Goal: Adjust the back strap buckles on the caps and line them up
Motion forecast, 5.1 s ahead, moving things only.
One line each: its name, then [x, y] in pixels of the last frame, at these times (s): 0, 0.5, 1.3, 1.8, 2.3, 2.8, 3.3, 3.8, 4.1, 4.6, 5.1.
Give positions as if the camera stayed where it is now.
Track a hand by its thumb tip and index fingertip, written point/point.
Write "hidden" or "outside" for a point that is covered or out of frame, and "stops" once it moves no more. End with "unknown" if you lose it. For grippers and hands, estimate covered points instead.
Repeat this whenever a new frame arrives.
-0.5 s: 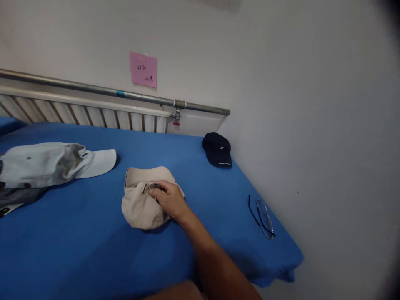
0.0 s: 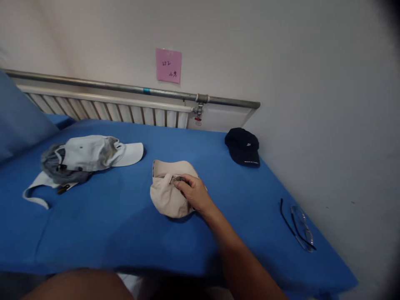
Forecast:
beige baseball cap: [173, 190] [177, 178] [186, 154] [175, 180] [170, 179] stops

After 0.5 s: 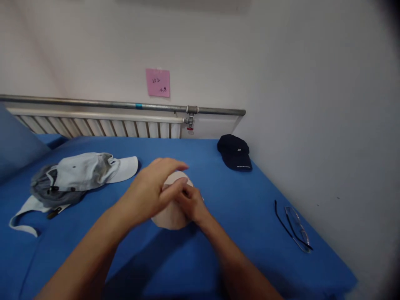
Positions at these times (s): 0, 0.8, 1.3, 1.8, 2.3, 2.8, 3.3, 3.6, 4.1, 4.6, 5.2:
beige baseball cap: [173, 190] [180, 167] [171, 192] [166, 192] stops
left hand: [181, 189]/[185, 182] [179, 144]/[179, 146] [165, 180]/[166, 180] [161, 189]/[162, 190] [159, 191]/[159, 194] [157, 191]/[159, 195] [158, 191]/[161, 195] [160, 189]/[162, 194] [165, 190]/[165, 193] stops

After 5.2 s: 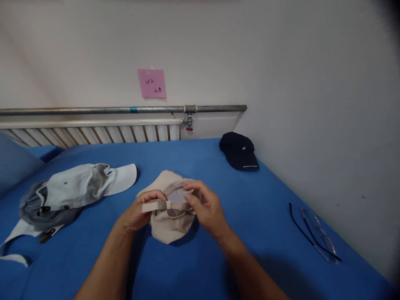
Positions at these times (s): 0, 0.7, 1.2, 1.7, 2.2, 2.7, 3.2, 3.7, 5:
left hand: [165, 203]/[164, 205] [159, 199]/[159, 201] [160, 197]/[161, 198] [161, 199]/[160, 201] [168, 203]/[165, 206] [172, 207]/[174, 210] [174, 210]/[170, 212] [170, 203]/[166, 209] [162, 205]/[160, 212]
right hand: [186, 195]/[183, 192] [193, 199]/[184, 198] [194, 192]/[193, 188] [189, 195]/[183, 194] [172, 211]/[169, 204] [165, 216]/[162, 202] [170, 212]/[166, 209] [169, 217]/[168, 200] [185, 202]/[183, 198]

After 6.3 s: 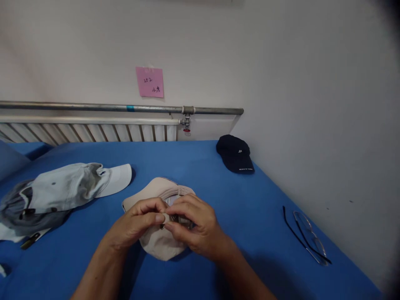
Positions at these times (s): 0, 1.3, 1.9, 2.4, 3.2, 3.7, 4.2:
left hand: [164, 217]/[162, 220] [159, 211]/[154, 216] [163, 210]/[157, 215] [166, 213]/[162, 219] [171, 222]/[168, 228] [169, 222]/[166, 226] [161, 226]/[157, 229]
right hand: [166, 224]/[164, 215] [187, 201]/[180, 192] [188, 186]/[183, 190] [190, 195]/[187, 199] [172, 225]/[178, 228] [170, 226]/[179, 228] [168, 243]/[173, 228]

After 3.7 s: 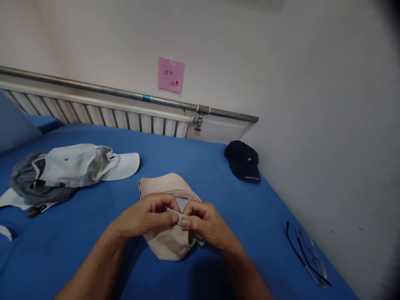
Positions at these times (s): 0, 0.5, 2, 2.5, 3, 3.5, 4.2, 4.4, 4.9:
left hand: [180, 217]/[175, 221] [170, 219]/[166, 221] [175, 218]/[171, 220] [178, 212]/[169, 213] [179, 211]/[170, 211] [173, 200]/[178, 197] [165, 225]/[165, 225] [162, 227]/[170, 225] [167, 221]/[172, 217]
right hand: [180, 221]/[188, 224] [175, 237]/[181, 223] [173, 221]/[180, 225] [177, 217]/[184, 223] [178, 216]/[185, 223] [180, 210]/[186, 221] [193, 214]/[199, 218] [195, 200]/[200, 205] [179, 227]/[171, 218]

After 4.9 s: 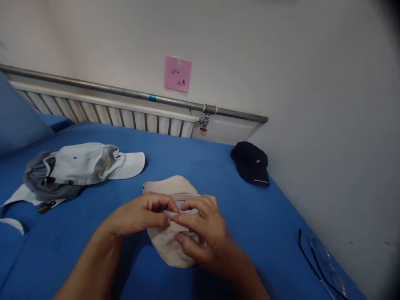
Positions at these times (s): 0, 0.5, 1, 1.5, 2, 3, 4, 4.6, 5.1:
left hand: [172, 224]/[177, 220] [174, 233]/[175, 223] [178, 228]/[184, 217] [186, 205]/[186, 201] [187, 207]/[187, 197] [190, 208]/[187, 191] [189, 202]/[182, 192] [185, 205]/[181, 194] [184, 209]/[181, 199]
right hand: [184, 231]/[176, 221] [186, 227]/[184, 230] [192, 224]/[193, 224] [195, 217]/[194, 216] [198, 214]/[201, 213] [202, 210]/[199, 216] [196, 208]/[194, 210] [191, 208]/[192, 198] [190, 213]/[189, 204]

